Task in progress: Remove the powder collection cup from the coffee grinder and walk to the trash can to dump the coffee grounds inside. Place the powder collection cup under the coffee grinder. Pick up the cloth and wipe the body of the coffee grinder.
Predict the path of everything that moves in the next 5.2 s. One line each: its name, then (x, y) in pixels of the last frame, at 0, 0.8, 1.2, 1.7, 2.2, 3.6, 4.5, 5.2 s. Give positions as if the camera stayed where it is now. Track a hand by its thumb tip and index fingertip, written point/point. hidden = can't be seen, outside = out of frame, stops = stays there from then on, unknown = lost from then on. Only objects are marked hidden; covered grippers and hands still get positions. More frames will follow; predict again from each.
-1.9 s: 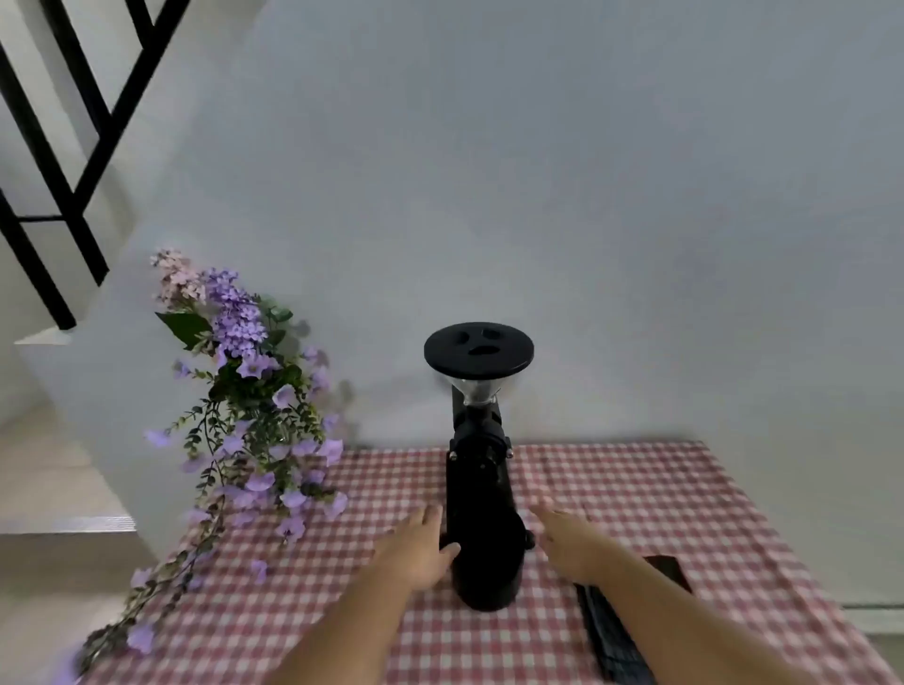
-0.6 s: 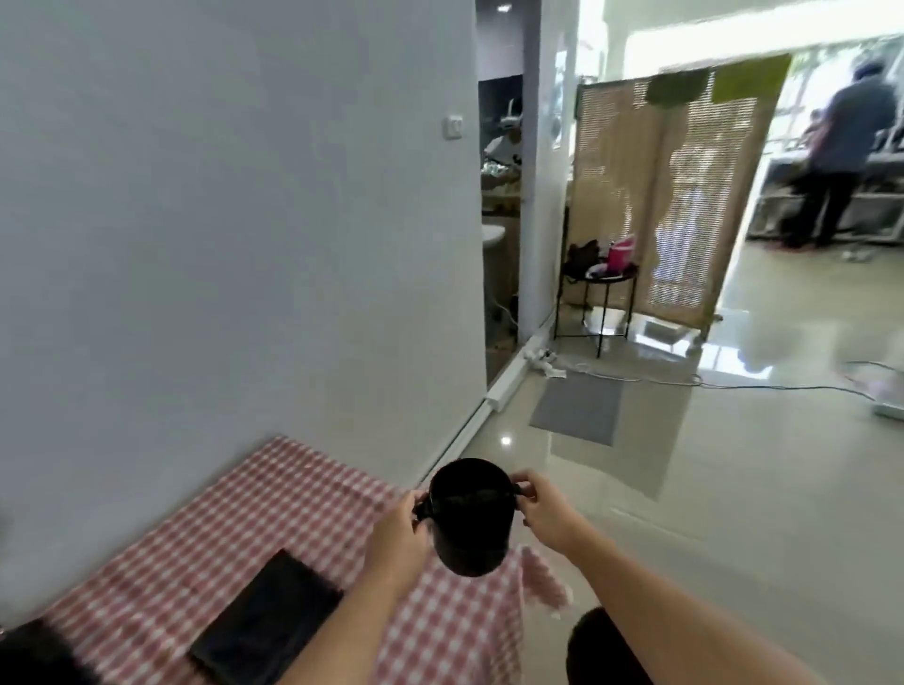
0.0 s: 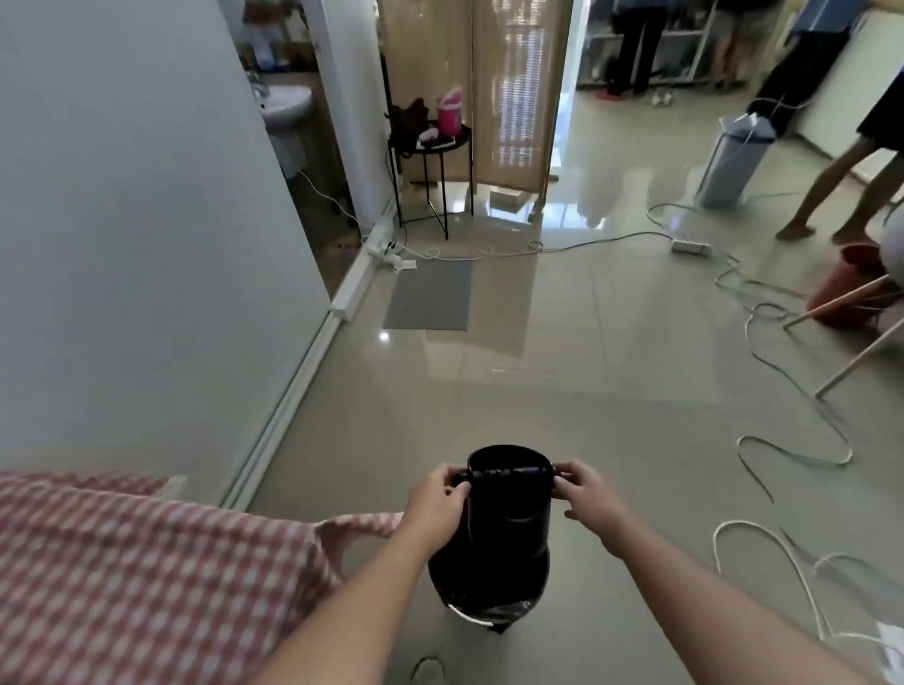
black powder collection cup: (508, 506) (498, 574) (501, 552) (503, 542) (494, 544) outside outside outside
left hand: (465, 486)/(470, 480) (462, 539)/(464, 564) (465, 533)/(466, 551) (464, 523)/(466, 538) (459, 507)/(466, 514) outside outside outside
right hand: (557, 480)/(546, 474) (519, 535)/(518, 555) (522, 523)/(521, 546) (523, 518)/(525, 538) (523, 508)/(517, 514) outside outside outside

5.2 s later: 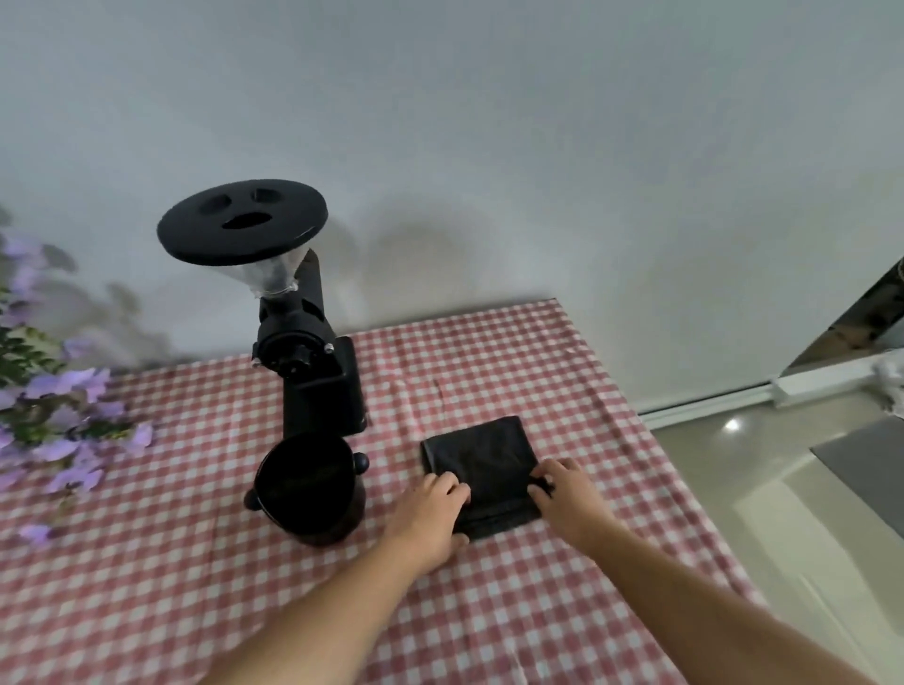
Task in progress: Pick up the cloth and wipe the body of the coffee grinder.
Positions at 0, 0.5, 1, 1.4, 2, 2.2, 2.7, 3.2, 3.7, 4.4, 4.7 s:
black powder collection cup: (309, 489) (309, 489) (331, 508) (302, 510) (329, 508) (330, 504) (328, 505) (326, 503) (332, 491) (331, 490) (326, 488)
dark cleaning cloth: (483, 475) (487, 474) (395, 407) (320, 456) (337, 443) (325, 449) (343, 438) (329, 444) (370, 467) (304, 445) (337, 438)
left hand: (472, 529)/(471, 489) (458, 486)/(463, 472) (353, 463)/(345, 424) (283, 519)/(249, 449) (304, 530)/(284, 446) (306, 529)/(278, 442) (313, 522)/(281, 440) (309, 526)/(280, 436) (310, 523)/(276, 431) stops
right hand: (529, 482)/(530, 468) (502, 462)/(507, 463) (392, 380)/(393, 354) (266, 533)/(279, 504) (321, 515)/(272, 478) (309, 475)/(278, 468) (329, 518)/(277, 482) (305, 460)/(270, 446) (330, 425)/(295, 446) (306, 434)/(280, 436) (322, 471)/(309, 475)

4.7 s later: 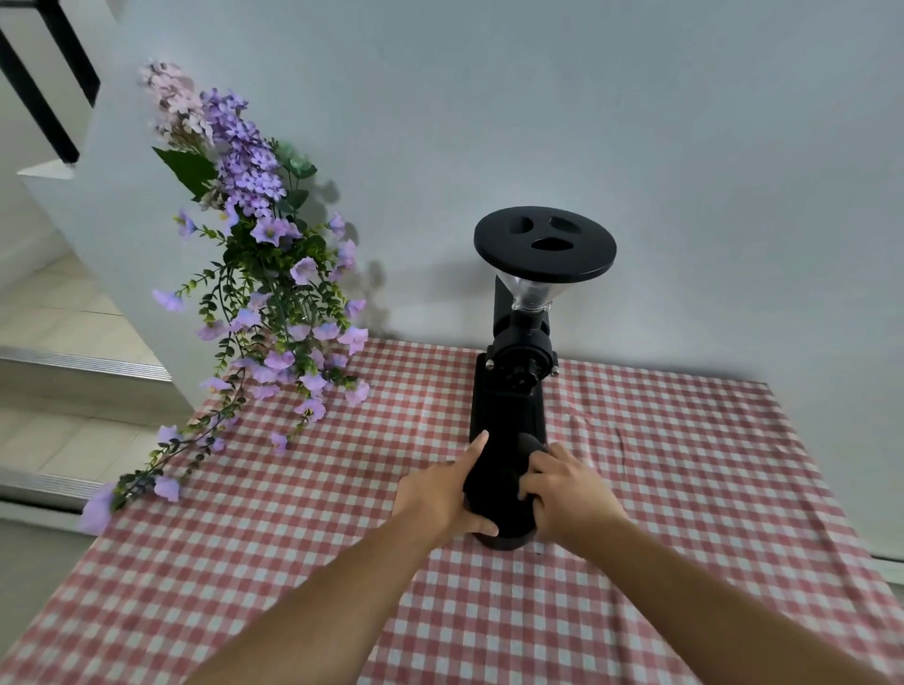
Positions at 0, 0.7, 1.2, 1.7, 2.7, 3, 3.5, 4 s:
dark cleaning cloth: (531, 455) (568, 541) (558, 523) (553, 508) (524, 475) (536, 474) (509, 477) (522, 469)
right hand: (530, 484)/(510, 481) (537, 450)/(531, 473) (543, 446)/(533, 469) (548, 524)/(537, 523) (522, 494)/(511, 451) (524, 461)/(525, 435) (507, 489)/(480, 457) (517, 453)/(522, 438)

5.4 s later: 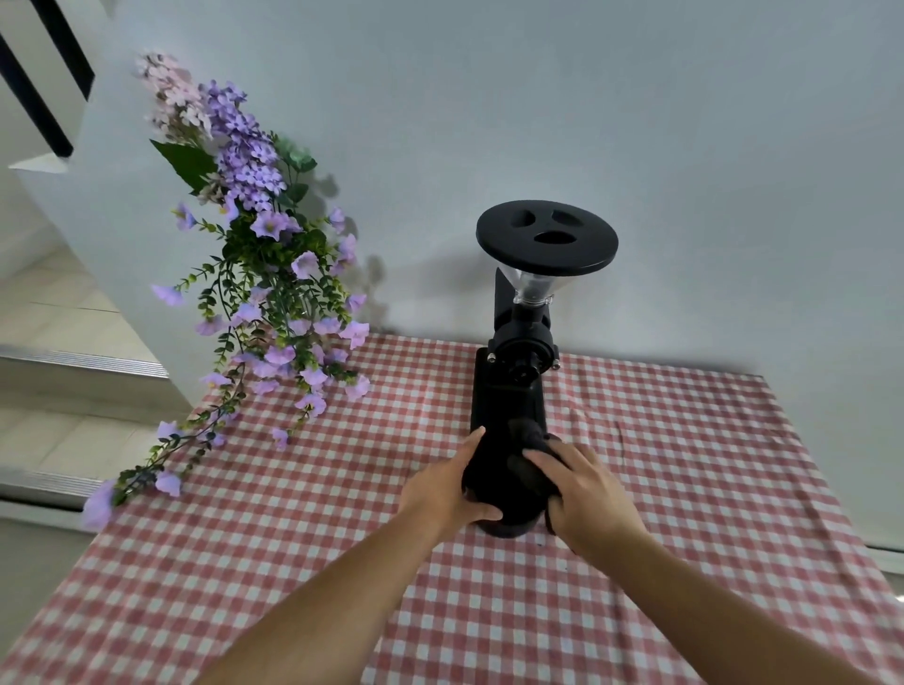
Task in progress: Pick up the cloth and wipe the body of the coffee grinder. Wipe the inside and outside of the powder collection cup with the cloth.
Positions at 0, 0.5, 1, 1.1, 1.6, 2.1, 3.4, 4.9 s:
black powder collection cup: (500, 486) (497, 486) (490, 486) (491, 485) (497, 489) (520, 463) (509, 499) (519, 487)
dark cleaning cloth: (534, 466) (536, 488) (522, 484) (532, 483) (516, 491) (497, 494) (555, 504) (548, 541)
left hand: (499, 508)/(480, 421) (495, 509)/(480, 420) (491, 496)/(480, 419) (490, 500)/(478, 421) (499, 501)/(481, 425) (491, 498)/(480, 462) (527, 547)/(496, 434) (510, 518)/(504, 421)
right hand: (548, 479)/(523, 438) (546, 477)/(528, 432) (523, 480)/(518, 447) (523, 451)/(535, 443) (521, 486)/(503, 452) (511, 487)/(481, 453) (546, 524)/(530, 484) (561, 522)/(557, 497)

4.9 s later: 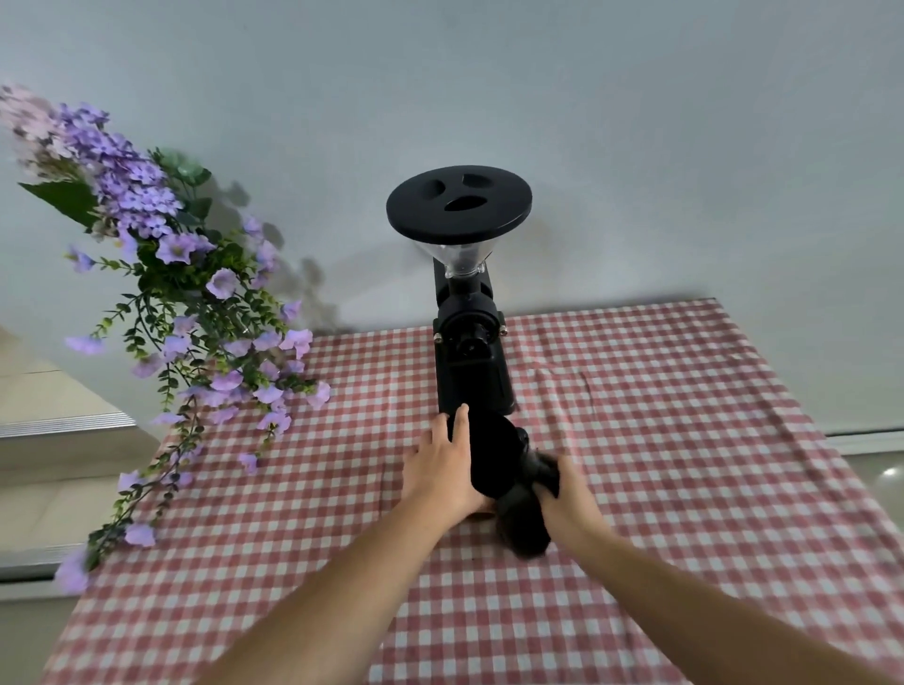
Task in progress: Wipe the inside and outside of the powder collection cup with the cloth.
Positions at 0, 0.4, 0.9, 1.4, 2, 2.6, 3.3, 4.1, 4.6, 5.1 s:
black powder collection cup: (490, 459) (485, 462) (491, 460) (499, 470) (497, 465) (486, 465) (471, 474) (471, 470) (465, 474) (448, 468)
dark cleaning cloth: (527, 504) (538, 463) (533, 469) (540, 476) (540, 475) (531, 445) (527, 495) (505, 480) (514, 469) (510, 481)
left hand: (488, 491)/(464, 397) (482, 503)/(476, 398) (497, 500)/(475, 393) (504, 517)/(497, 400) (516, 513)/(477, 392) (514, 498)/(480, 402) (485, 508)/(453, 408) (503, 483)/(466, 413) (482, 518)/(456, 414) (452, 507)/(409, 404)
right hand: (536, 484)/(529, 460) (552, 443)/(556, 422) (541, 451)/(539, 436) (539, 453)/(531, 434) (540, 448)/(529, 429) (528, 420)/(517, 403) (520, 455)/(511, 448) (504, 454)/(495, 440) (514, 435)/(497, 425) (510, 461)/(497, 454)

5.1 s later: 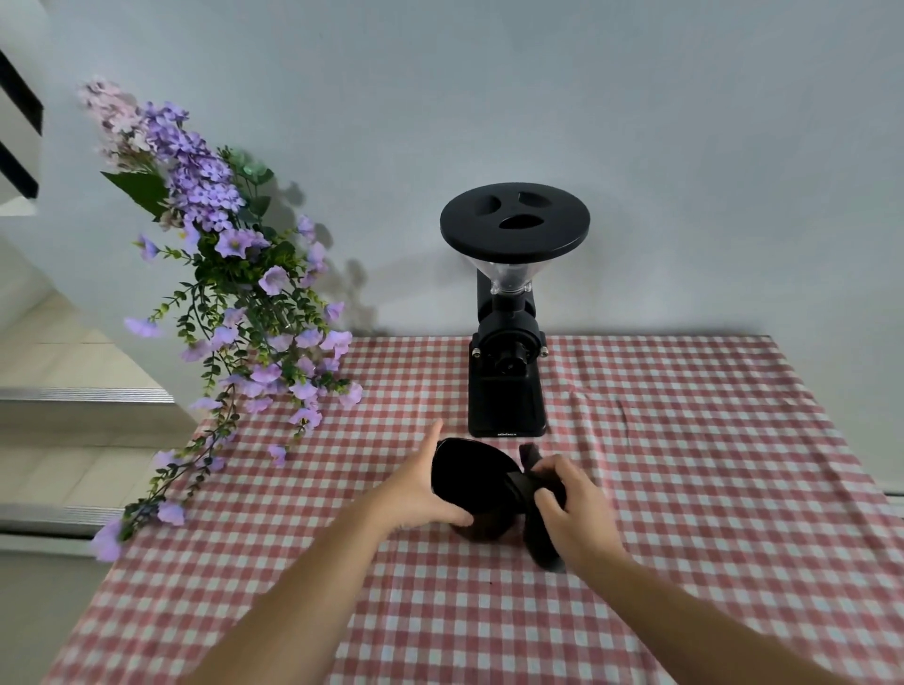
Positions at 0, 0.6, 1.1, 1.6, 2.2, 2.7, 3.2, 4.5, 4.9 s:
dark cleaning cloth: (538, 508) (524, 545) (528, 510) (539, 517) (544, 492) (552, 493) (528, 522) (510, 507) (524, 490)
left hand: (475, 527)/(441, 416) (486, 527)/(463, 429) (497, 519)/(473, 431) (508, 520)/(469, 419) (480, 526)/(475, 412) (489, 528)/(467, 419) (499, 524)/(465, 435) (486, 518)/(446, 440) (490, 513)/(440, 431)
right hand: (540, 487)/(527, 479) (527, 502)/(514, 505) (537, 482)/(525, 473) (542, 482)/(529, 486) (546, 447)/(525, 439) (559, 446)/(544, 439) (513, 498)/(503, 485) (500, 508)/(479, 479) (516, 485)/(503, 451)

